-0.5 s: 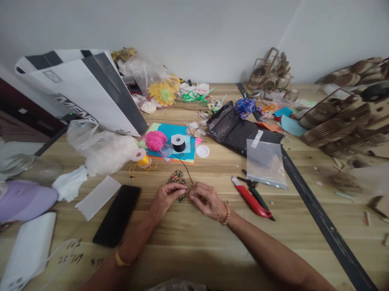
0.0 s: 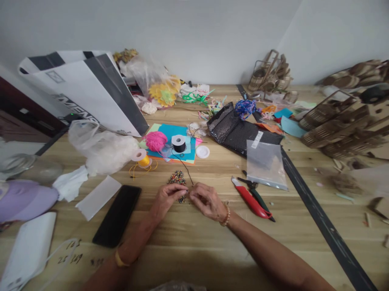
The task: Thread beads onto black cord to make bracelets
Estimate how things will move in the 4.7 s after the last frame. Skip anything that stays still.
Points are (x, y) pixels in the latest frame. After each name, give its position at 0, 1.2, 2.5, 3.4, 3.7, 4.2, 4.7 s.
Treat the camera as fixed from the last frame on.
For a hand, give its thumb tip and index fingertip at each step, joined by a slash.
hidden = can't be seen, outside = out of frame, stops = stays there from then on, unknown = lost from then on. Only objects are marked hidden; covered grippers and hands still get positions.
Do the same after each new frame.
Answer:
left hand: (186, 192)/(187, 191) (188, 195)/(186, 194) (188, 194)/(186, 197) (174, 181)/(178, 179) (172, 187)/(174, 188) (175, 178)/(177, 180) (184, 178)/(185, 182)
right hand: (192, 197)/(190, 200) (190, 196)/(189, 198) (189, 199)/(188, 195) (201, 184)/(200, 188) stops

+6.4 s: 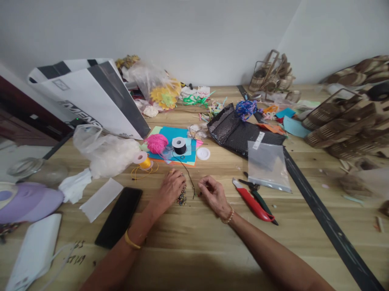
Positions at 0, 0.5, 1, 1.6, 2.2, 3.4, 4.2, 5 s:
left hand: (185, 182)/(186, 187) (189, 191)/(188, 191) (188, 192)/(187, 192) (190, 194)/(189, 194) (189, 194)/(189, 193) (189, 193)/(188, 192) (189, 194)/(188, 197) (188, 195)/(187, 199)
right hand: (199, 184)/(200, 189) (197, 194)/(196, 197) (195, 197)/(193, 199) (194, 197)/(192, 200) (194, 196)/(192, 200) (195, 196)/(193, 200) (192, 197)/(190, 199) (203, 184)/(200, 187)

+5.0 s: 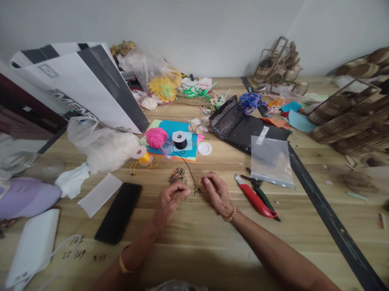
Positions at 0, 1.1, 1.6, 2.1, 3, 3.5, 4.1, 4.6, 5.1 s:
right hand: (205, 180)/(201, 183) (201, 181)/(201, 185) (201, 180)/(201, 185) (201, 180)/(200, 185) (197, 186)/(196, 189) (200, 182)/(200, 187) (201, 181)/(201, 185) (196, 191)/(195, 194) (196, 191)/(195, 194)

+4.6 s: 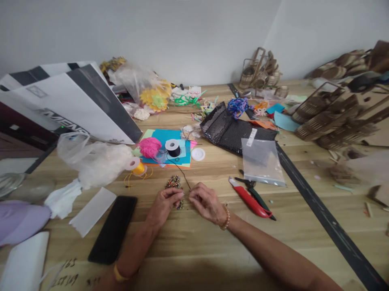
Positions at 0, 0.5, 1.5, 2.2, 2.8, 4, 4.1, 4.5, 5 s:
right hand: (191, 198)/(190, 201) (191, 198)/(190, 201) (190, 198)/(190, 201) (190, 198)/(187, 201) (189, 199)/(187, 201) (190, 198)/(188, 201) (190, 198)/(188, 201) (190, 199)/(188, 201) (189, 197)/(185, 191)

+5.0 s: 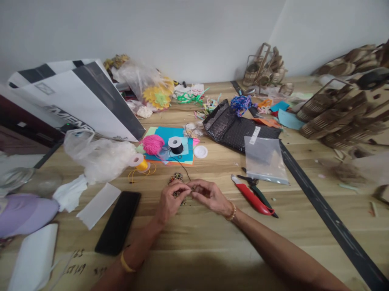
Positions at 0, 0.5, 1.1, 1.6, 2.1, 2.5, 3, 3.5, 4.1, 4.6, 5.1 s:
left hand: (191, 191)/(191, 194) (194, 186)/(194, 189) (269, 270)/outside unknown
right hand: (192, 193)/(188, 187) (192, 191)/(191, 189) (193, 185)/(195, 186) (202, 185)/(201, 188) (201, 187)/(202, 190) (194, 191)/(196, 194) (192, 191)/(194, 194) (192, 195)/(189, 186) (189, 190)/(191, 191) (196, 180)/(197, 182) (197, 179)/(199, 181)

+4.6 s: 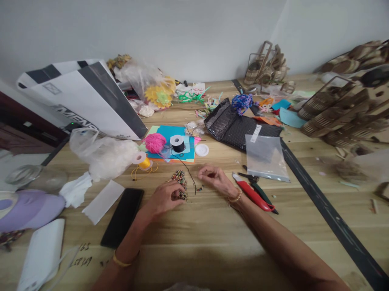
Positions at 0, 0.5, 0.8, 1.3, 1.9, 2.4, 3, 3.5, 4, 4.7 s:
left hand: (183, 199)/(184, 195) (180, 196)/(181, 197) (184, 193)/(185, 195) (188, 193)/(190, 196) (187, 187)/(186, 184) (188, 187)/(187, 185) (188, 188)/(188, 185) (188, 188)/(187, 186) (189, 189)/(188, 186) (189, 191)/(186, 191)
right hand: (198, 177)/(199, 178) (199, 176)/(200, 178) (198, 177)/(200, 179) (198, 178)/(199, 180) (194, 189)/(193, 190) stops

